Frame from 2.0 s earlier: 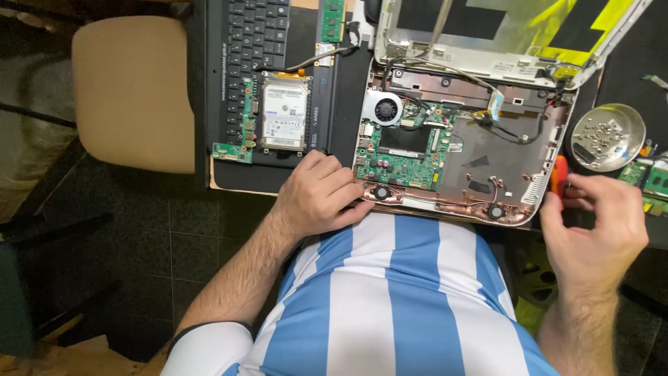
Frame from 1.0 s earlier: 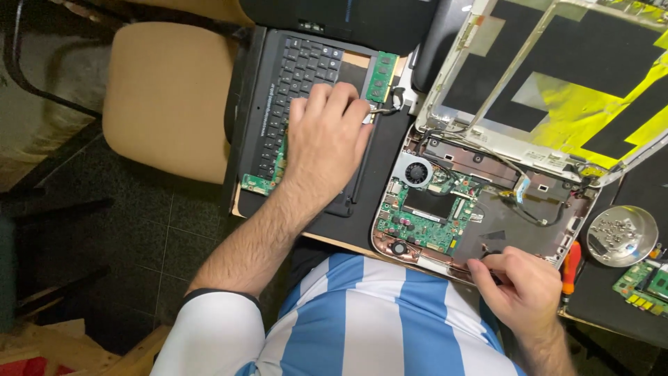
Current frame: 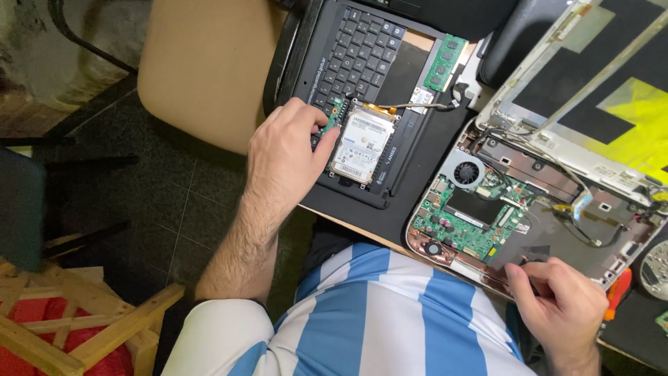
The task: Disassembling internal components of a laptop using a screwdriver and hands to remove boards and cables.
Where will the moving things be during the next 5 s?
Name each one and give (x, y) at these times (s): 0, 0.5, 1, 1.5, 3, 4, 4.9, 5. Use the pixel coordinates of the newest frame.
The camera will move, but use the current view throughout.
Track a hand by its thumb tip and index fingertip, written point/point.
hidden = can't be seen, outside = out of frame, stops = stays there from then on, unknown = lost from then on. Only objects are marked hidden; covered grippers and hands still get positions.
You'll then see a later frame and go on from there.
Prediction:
orange-red screwdriver: (617, 295) (617, 295) (617, 295) (617, 295) (617, 295) (622, 296) outside outside
L-shaped green port circuit board: (331, 120) (327, 128) (491, 280) (637, 302) (628, 275) (640, 279) (630, 273) (631, 273)
left hand: (336, 131)/(321, 126) (328, 139)/(322, 118) (496, 281)/(495, 262) (595, 324)/(600, 312) (593, 294)/(598, 284) (573, 279)/(646, 261) (571, 282)/(637, 255) (574, 285)/(637, 256)
right hand: (512, 263)/(525, 280) (510, 265)/(521, 282) (501, 317)/(522, 270) (605, 305)/(664, 283) (654, 316)/(649, 318) (619, 302)/(640, 310) outside outside

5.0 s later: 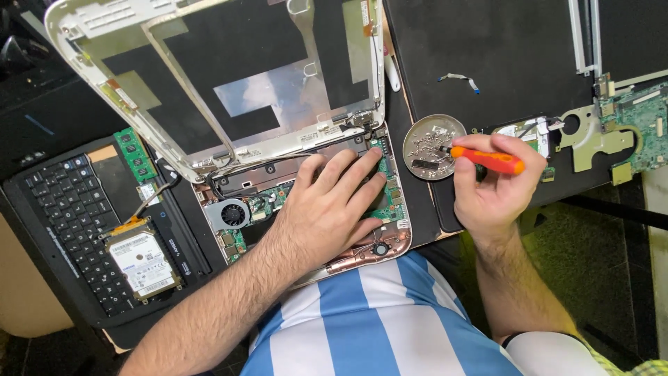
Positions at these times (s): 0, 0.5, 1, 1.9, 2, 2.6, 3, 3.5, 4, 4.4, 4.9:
orange-red screwdriver: (482, 159) (472, 154) (470, 153) (489, 156) (486, 156) (435, 130) (390, 117) (401, 131) (398, 146) (408, 145) (422, 119)
left hand: (376, 223)/(379, 176) (376, 222)/(379, 175) (376, 222)/(379, 176) (374, 222)/(377, 177) (375, 222)/(377, 178) (365, 188)/(349, 168) (347, 175)/(341, 172) (348, 173)/(346, 170) (346, 173)/(344, 171) (349, 174)/(342, 166) (385, 228)/(378, 169)
right hand: (462, 157)/(495, 143) (455, 152)/(487, 141) (454, 151)/(484, 139) (473, 154)/(503, 144) (469, 156)/(501, 143) (412, 144)/(445, 104) (365, 130)/(387, 87) (376, 144)/(400, 104) (369, 159)/(397, 119) (377, 157)/(403, 118) (396, 129)/(414, 103)

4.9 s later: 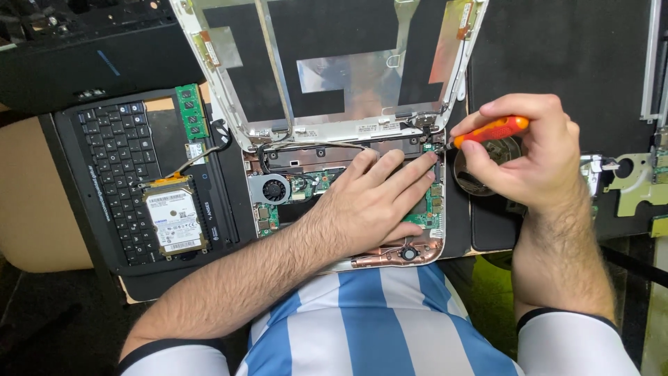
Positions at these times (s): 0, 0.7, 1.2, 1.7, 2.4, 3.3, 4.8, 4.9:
orange-red screwdriver: (487, 132) (479, 133) (479, 134) (482, 135) (484, 151) (501, 140) (494, 153) (499, 154)
left hand: (421, 233)/(429, 172) (417, 229)/(427, 172) (419, 230)/(428, 172) (418, 230)/(427, 172) (415, 179)/(409, 175) (417, 234)/(429, 184) (417, 234)/(426, 192) (417, 237)/(427, 191)
right hand: (461, 136)/(490, 113) (454, 134)/(479, 115) (453, 136)/(477, 116) (457, 135)/(485, 118) (460, 162)/(496, 136) (472, 141)/(509, 121) (471, 149)/(506, 138) (476, 149)/(511, 139)

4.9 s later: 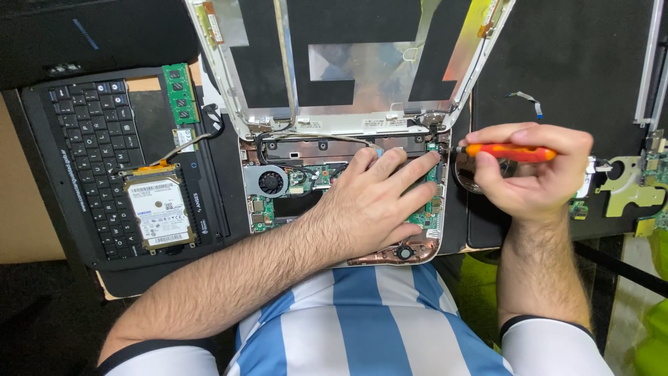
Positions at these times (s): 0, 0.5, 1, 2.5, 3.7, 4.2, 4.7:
orange-red screwdriver: (505, 153) (492, 166) (490, 167) (502, 153) (488, 150) (478, 150) (462, 152)
left hand: (415, 233)/(429, 188) (421, 177)/(416, 173) (426, 184)/(415, 177) (420, 225)/(432, 174) (419, 221)/(428, 175) (421, 219)/(430, 174) (417, 224)/(431, 173)
right hand: (481, 146)/(520, 138) (471, 174)/(507, 154) (468, 173)/(506, 157) (479, 145)/(518, 139) (467, 144)/(502, 137) (449, 150)/(481, 139) (465, 146)/(497, 156)

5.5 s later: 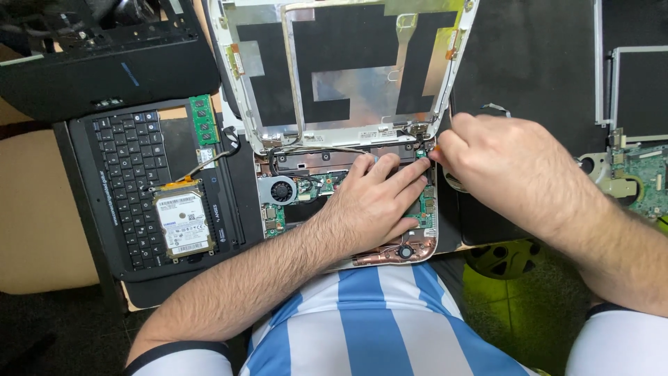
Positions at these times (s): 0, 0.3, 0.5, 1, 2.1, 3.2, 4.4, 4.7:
orange-red screwdriver: (435, 156) (431, 149) (432, 151) (437, 146) (431, 152) (545, 187) (545, 196) (556, 190)
right hand: (450, 149)/(468, 161) (475, 162)/(455, 157) (438, 149)/(460, 149) (478, 160)/(460, 157) (466, 160)/(460, 159) (527, 173)/(539, 184) (527, 171)/(555, 191) (531, 170)/(582, 178)

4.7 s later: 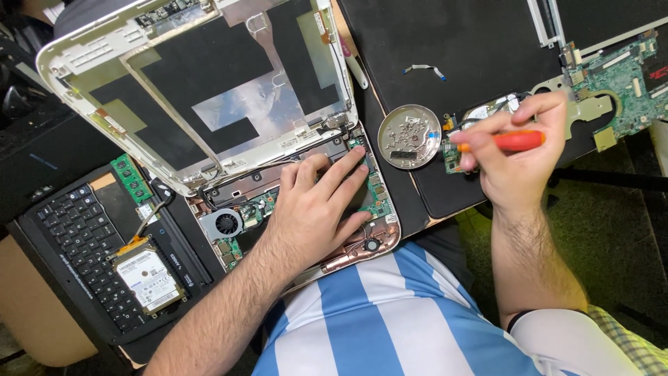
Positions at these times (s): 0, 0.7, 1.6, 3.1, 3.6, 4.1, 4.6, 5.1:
orange-red screwdriver: (499, 142) (465, 136) (493, 140) (411, 198) (418, 196) (423, 212) (405, 232) (405, 234)
left hand: (366, 214)/(363, 169) (367, 214)/(363, 168) (366, 216)/(362, 168) (349, 226)/(336, 215) (356, 242)/(340, 214) (349, 212)/(339, 215) (349, 223)/(339, 223) (346, 236)/(338, 237)
right hand: (469, 127)/(521, 122) (447, 130)/(465, 124) (479, 138)/(504, 127) (396, 200)/(412, 182) (404, 197)/(422, 180) (408, 213)/(427, 198) (384, 231)/(407, 228) (388, 236)/(408, 230)

